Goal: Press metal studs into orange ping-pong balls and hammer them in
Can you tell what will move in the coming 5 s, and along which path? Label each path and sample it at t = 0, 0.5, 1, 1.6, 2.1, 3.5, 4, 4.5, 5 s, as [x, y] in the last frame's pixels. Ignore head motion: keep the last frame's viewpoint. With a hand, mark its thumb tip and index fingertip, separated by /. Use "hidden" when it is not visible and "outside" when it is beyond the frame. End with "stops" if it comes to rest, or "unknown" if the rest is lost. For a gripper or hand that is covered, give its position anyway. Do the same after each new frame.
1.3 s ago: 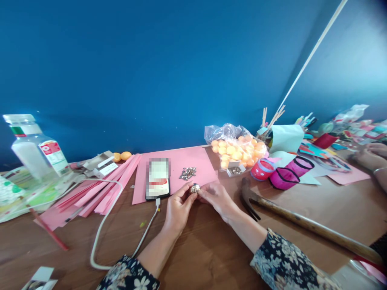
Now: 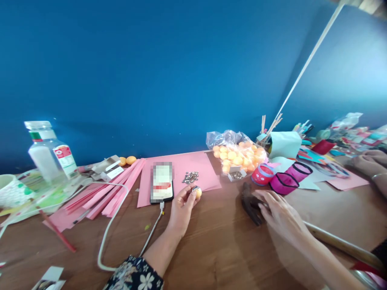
orange ping-pong ball with metal studs: [197, 193] [196, 191] [200, 194] [204, 195] [204, 198] [199, 193] [201, 195] [199, 191] [197, 191]
claw hammer with wooden handle: [299, 226] [285, 237] [252, 239] [257, 234] [255, 239] [255, 239] [253, 238] [253, 235] [288, 234]
left hand: [195, 192]/[196, 184] [202, 197]/[195, 182] [207, 201]/[201, 186] [208, 203]/[203, 188] [209, 205]/[204, 189] [204, 199]/[198, 183] [205, 200]/[201, 186] [200, 195]/[200, 191] [196, 192]/[197, 190]
right hand: [263, 205]/[255, 193] [266, 221]/[255, 206] [233, 222]/[228, 214] [234, 218]/[228, 204] [235, 222]/[230, 210] [236, 219]/[233, 218] [232, 219]/[228, 211] [232, 216]/[228, 218] [251, 217]/[244, 203]

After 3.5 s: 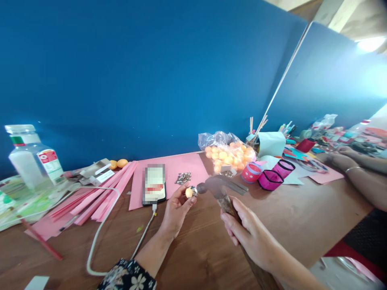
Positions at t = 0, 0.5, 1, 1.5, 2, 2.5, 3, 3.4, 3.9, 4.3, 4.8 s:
orange ping-pong ball with metal studs: [191, 193] [192, 194] [191, 190] [188, 190] [189, 190] [199, 199] [197, 198] [196, 198] [196, 198] [190, 192] [186, 188]
claw hammer with wooden handle: [239, 230] [237, 229] [237, 225] [271, 224] [278, 218] stops
small metal stud: hidden hidden hidden hidden hidden hidden hidden hidden [189, 176] [189, 175] [195, 181]
left hand: [195, 198]/[190, 183] [197, 198]/[193, 185] [192, 194]/[192, 190] [188, 191]/[189, 189] [189, 191]/[190, 189] [202, 205]/[200, 195] [199, 201]/[198, 194] [199, 201]/[198, 193] [199, 201]/[199, 194] [194, 196]/[190, 183] [189, 193]/[183, 181]
right hand: [224, 214]/[222, 214] [220, 214]/[217, 207] [221, 212]/[218, 213] [240, 212]/[234, 200] [248, 207]/[244, 200] [234, 196]/[229, 184] [190, 179]/[189, 177] [190, 179]/[189, 177] [190, 177]/[189, 177] [189, 174]/[189, 175] [196, 180]/[195, 180]

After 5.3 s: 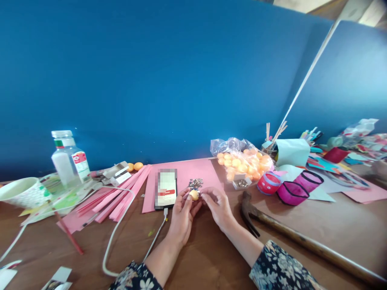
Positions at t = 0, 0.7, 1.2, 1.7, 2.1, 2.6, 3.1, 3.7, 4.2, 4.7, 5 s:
right hand: [203, 194]/[202, 193] [205, 192]/[205, 191] [201, 195]/[202, 196] [199, 197]/[200, 199] [199, 197]/[200, 201] [199, 197]/[199, 200] [200, 198]/[199, 201] [200, 198]/[199, 201] [200, 197]/[200, 201] [200, 196]/[202, 200] [199, 197]/[203, 198]

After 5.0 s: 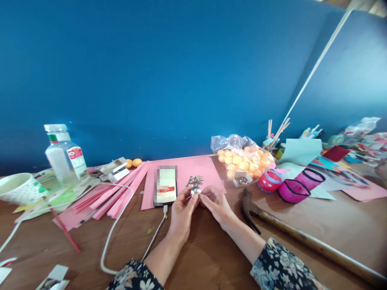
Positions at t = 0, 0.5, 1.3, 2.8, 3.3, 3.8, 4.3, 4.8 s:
orange ping-pong ball with metal studs: [196, 192] [197, 191] [199, 192] [201, 194] [200, 193] [199, 193] [204, 204] [202, 201]
left hand: [196, 194]/[193, 186] [193, 193]/[194, 186] [199, 196]/[197, 187] [202, 198]/[199, 187] [198, 196]/[197, 185] [199, 196]/[198, 187] [208, 203]/[206, 194] [207, 201]/[204, 192]
right hand: [200, 195]/[203, 195] [201, 193]/[203, 188] [201, 195]/[201, 187] [205, 192]/[204, 188] [205, 192]/[203, 188] [203, 194]/[202, 189] [201, 175]/[197, 174] [192, 176]/[190, 175]

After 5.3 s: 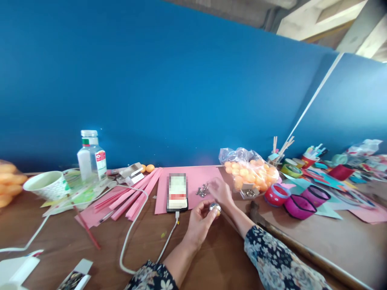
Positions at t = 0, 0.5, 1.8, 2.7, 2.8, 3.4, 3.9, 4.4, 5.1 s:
orange ping-pong ball with metal studs: [215, 209] [208, 202] [210, 201] stops
small metal stud: [208, 186] [220, 197] [214, 204] [214, 204] [214, 204] [213, 204] hidden hidden hidden
left hand: [218, 208]/[216, 201] [207, 202]/[205, 193] [210, 204]/[208, 195] [211, 205]/[207, 194] [211, 205]/[207, 194] [211, 204]/[208, 195] stops
right hand: [210, 185]/[208, 184] [220, 198]/[219, 199] [217, 205]/[214, 208] [216, 205]/[214, 209] [216, 205]/[214, 210] [216, 205]/[214, 210] [216, 205]/[215, 210] [217, 203]/[217, 208] [215, 207]/[215, 201]

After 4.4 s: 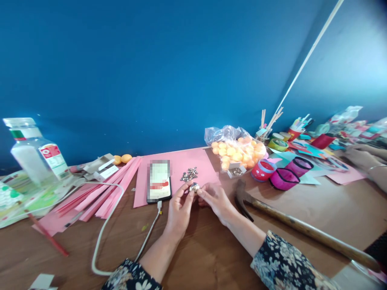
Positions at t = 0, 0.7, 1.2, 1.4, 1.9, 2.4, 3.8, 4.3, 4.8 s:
left hand: [194, 191]/[193, 181] [194, 191]/[192, 182] [192, 189]/[194, 181] [194, 190]/[194, 182] [195, 191]/[195, 186] [197, 191]/[195, 183] [185, 188]/[185, 183] stops
right hand: [199, 189]/[201, 193] [198, 194]/[198, 186] [200, 191]/[198, 184] [202, 190]/[198, 181] [200, 193]/[198, 184] [201, 190]/[198, 183] [212, 179]/[208, 176] [198, 166]/[195, 168] [200, 181]/[199, 185]

